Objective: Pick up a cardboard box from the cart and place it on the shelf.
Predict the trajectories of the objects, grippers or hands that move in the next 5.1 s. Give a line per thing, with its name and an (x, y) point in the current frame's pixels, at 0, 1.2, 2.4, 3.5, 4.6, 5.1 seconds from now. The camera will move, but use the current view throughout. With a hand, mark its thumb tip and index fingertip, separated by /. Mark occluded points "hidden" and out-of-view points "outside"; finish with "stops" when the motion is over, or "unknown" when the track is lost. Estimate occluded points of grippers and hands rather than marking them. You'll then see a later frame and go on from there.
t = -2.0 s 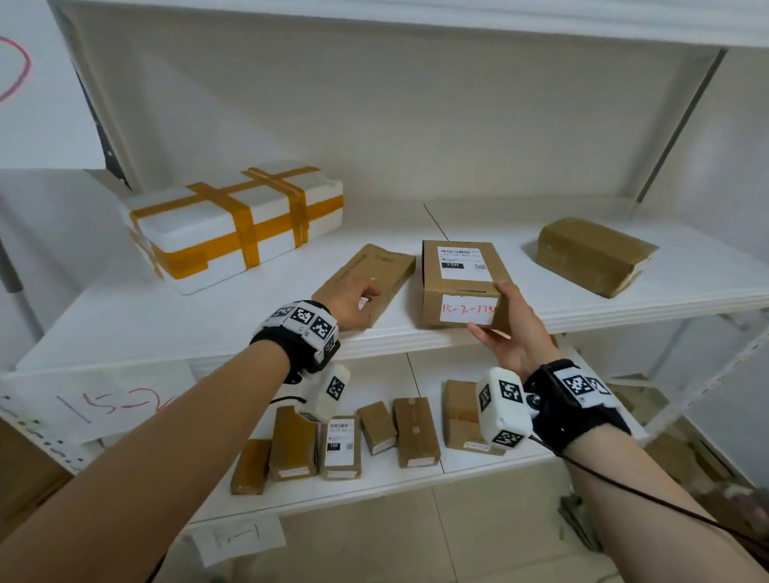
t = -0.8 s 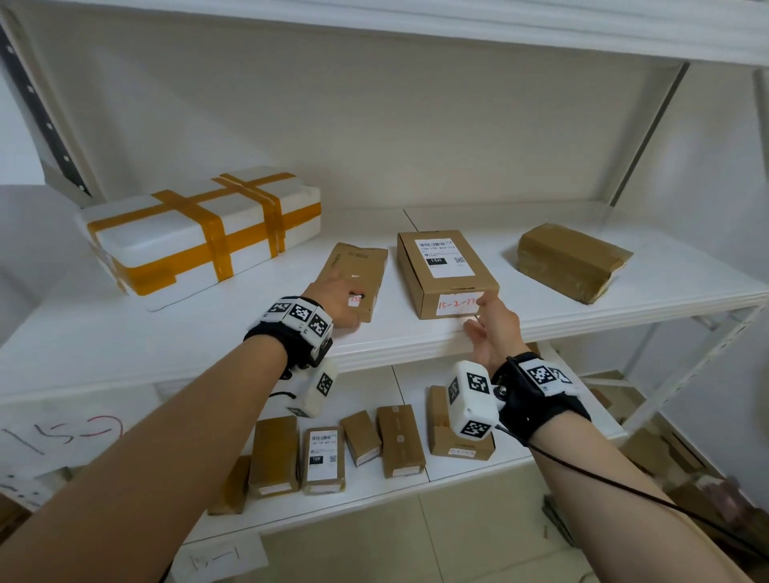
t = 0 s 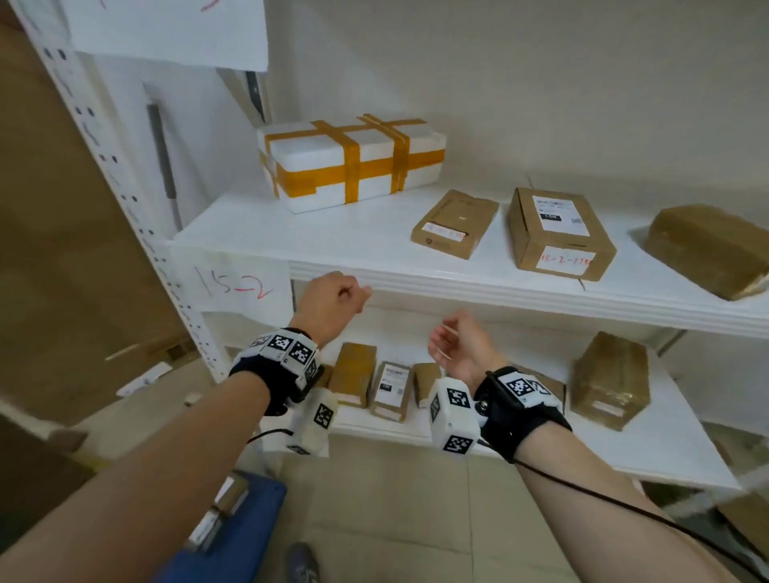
taped cardboard box with wrinkled shipping label: hidden (177, 522) (177, 522) (172, 521) (186, 565) (248, 533)
left hand: (367, 289)/(356, 313) (179, 558)/(181, 560) (195, 554)/(194, 557) (205, 520)/(166, 530) (195, 559)/(196, 575) (255, 520)/(255, 542)
right hand: (441, 325)/(446, 325) (251, 500)/(247, 505) (244, 538)/(239, 544) (252, 541)/(248, 546) (237, 551)/(235, 558) (274, 514)/(270, 539)

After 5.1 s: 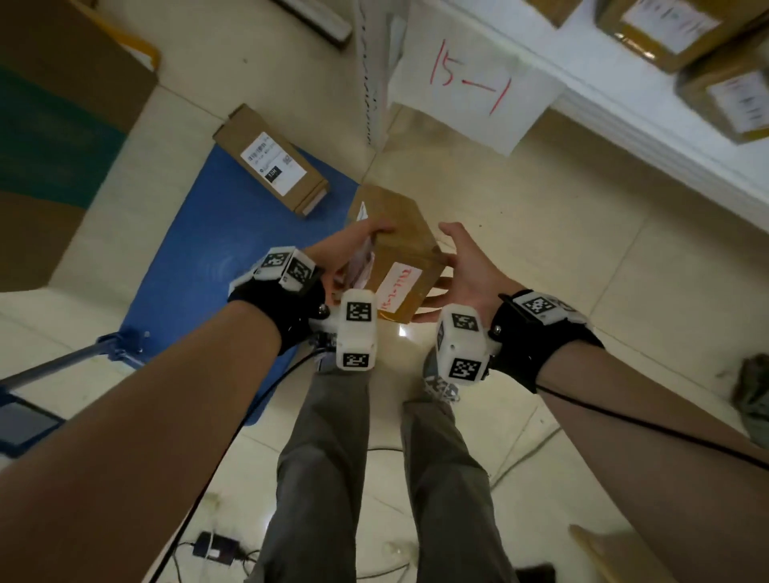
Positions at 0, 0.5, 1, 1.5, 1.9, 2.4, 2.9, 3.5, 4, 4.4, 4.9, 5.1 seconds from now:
taped cardboard box with wrinkled shipping label: (394, 252) (670, 267) hidden hidden hidden hidden hidden hidden hidden hidden hidden hidden
left hand: (400, 226)/(391, 257) outside/(680, 223) unknown
right hand: (428, 225)/(410, 257) (755, 201)/(602, 259) unknown

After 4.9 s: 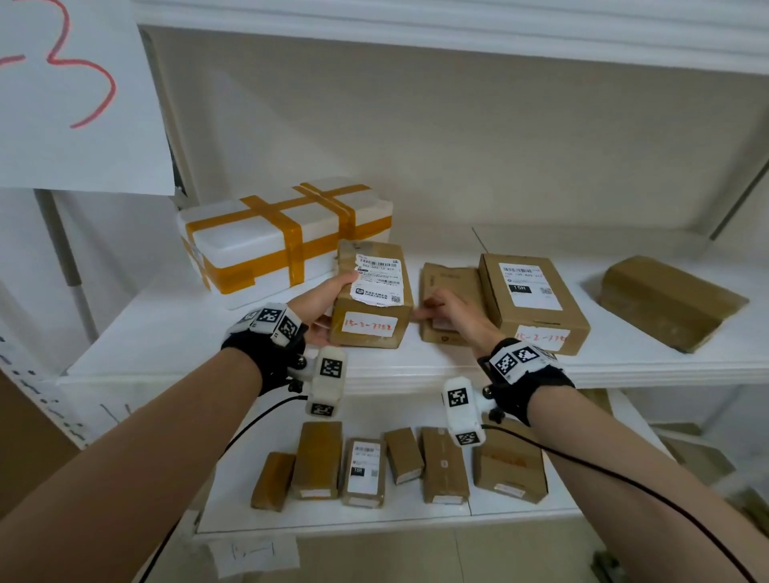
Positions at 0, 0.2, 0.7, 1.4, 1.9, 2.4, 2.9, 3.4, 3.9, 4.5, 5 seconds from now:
left hand: (362, 270)/(359, 300) (359, 264)/(362, 299) (381, 289)/(362, 269) (375, 299)/(347, 267) (263, 395)/(267, 443) outside outside outside outside outside outside
right hand: (433, 286)/(418, 302) (436, 286)/(420, 303) (436, 292)/(422, 304) (473, 296)/(460, 300) (353, 386)/(362, 421) (266, 550)/outside outside outside outside outside outside

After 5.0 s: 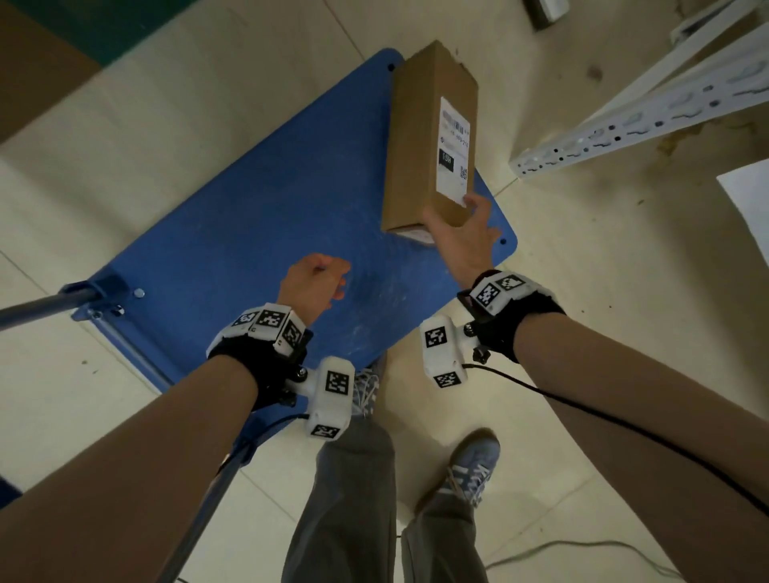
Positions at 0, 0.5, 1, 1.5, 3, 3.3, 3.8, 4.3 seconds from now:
long cardboard box with white labels: (431, 144) (439, 219) (495, 336) (646, 409) hidden hidden hidden hidden
left hand: (345, 262)/(345, 270) (436, 204)/(367, 218) (560, 329)/(511, 341) (689, 450)/(713, 474) unknown
right hand: (423, 208)/(462, 197) (511, 267)/(480, 278) (642, 368)/(566, 378) outside unknown

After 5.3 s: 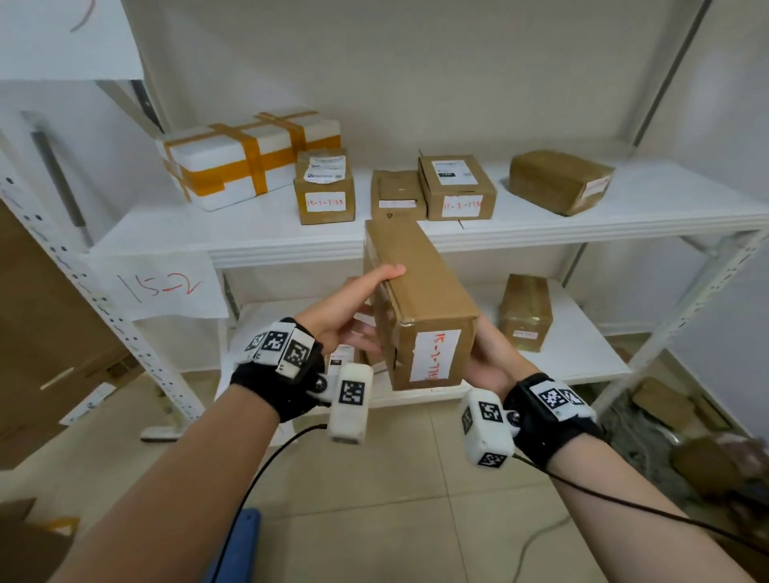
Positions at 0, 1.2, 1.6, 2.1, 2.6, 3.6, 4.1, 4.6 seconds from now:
flat brown cardboard box: (398, 194) (398, 194) (398, 194) (398, 194) (398, 194) (410, 182) (414, 177) (421, 170)
long cardboard box with white labels: (418, 301) (508, 149) (535, 153) (542, 162) (526, 165) (511, 166) stops
left hand: (405, 269)/(396, 284) (498, 127)/(475, 130) (532, 128)/(516, 133) (545, 136)/(528, 147) (501, 134)/(490, 143) (411, 183)/(396, 180) (405, 195)/(381, 192) (402, 193)/(379, 177)
right hand: (442, 295)/(412, 302) (558, 177)/(511, 192) (585, 166)/(540, 189) (584, 167)/(553, 187) (554, 158)/(543, 174) (537, 164)/(529, 177) stops

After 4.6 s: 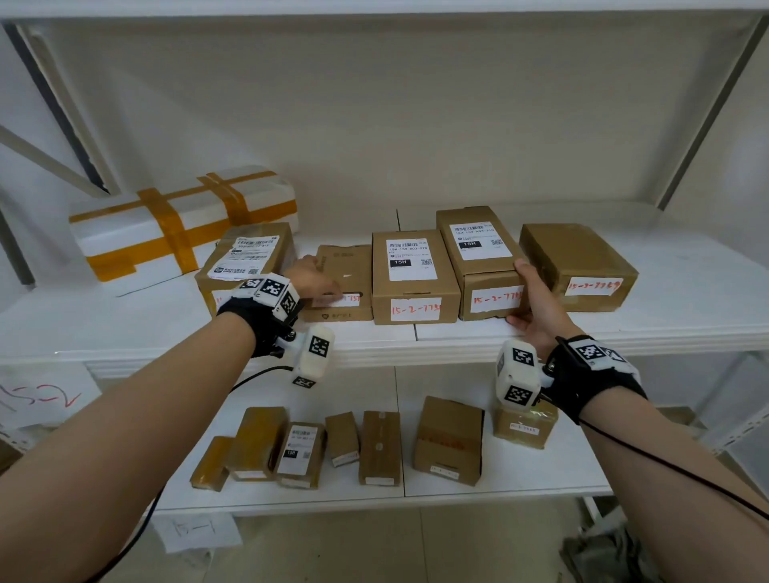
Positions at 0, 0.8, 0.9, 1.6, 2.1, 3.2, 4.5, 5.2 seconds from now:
flat brown cardboard box: (340, 281) (309, 292) stops
taped cardboard box with wrinkled shipping label: (246, 263) (255, 264) (257, 262) (267, 280) (262, 274) (308, 242) (415, 232) (478, 247)
long cardboard box with white labels: (481, 261) (479, 261) (479, 261) (478, 263) (479, 262) (464, 263) (464, 264) (542, 257)
left hand: (340, 289)/(319, 263) (272, 283)/(224, 265) (271, 288)/(232, 271) (265, 265)/(250, 283) (252, 247)/(247, 266) (299, 212)/(298, 239) (405, 208)/(398, 243) (479, 221)/(452, 245)
right hand: (514, 259)/(509, 277) (514, 260)/(510, 279) (514, 261)/(509, 279) (514, 261)/(508, 276) (515, 263)/(509, 279) (496, 264)/(509, 268) (476, 260)/(476, 272) (572, 255)/(559, 266)

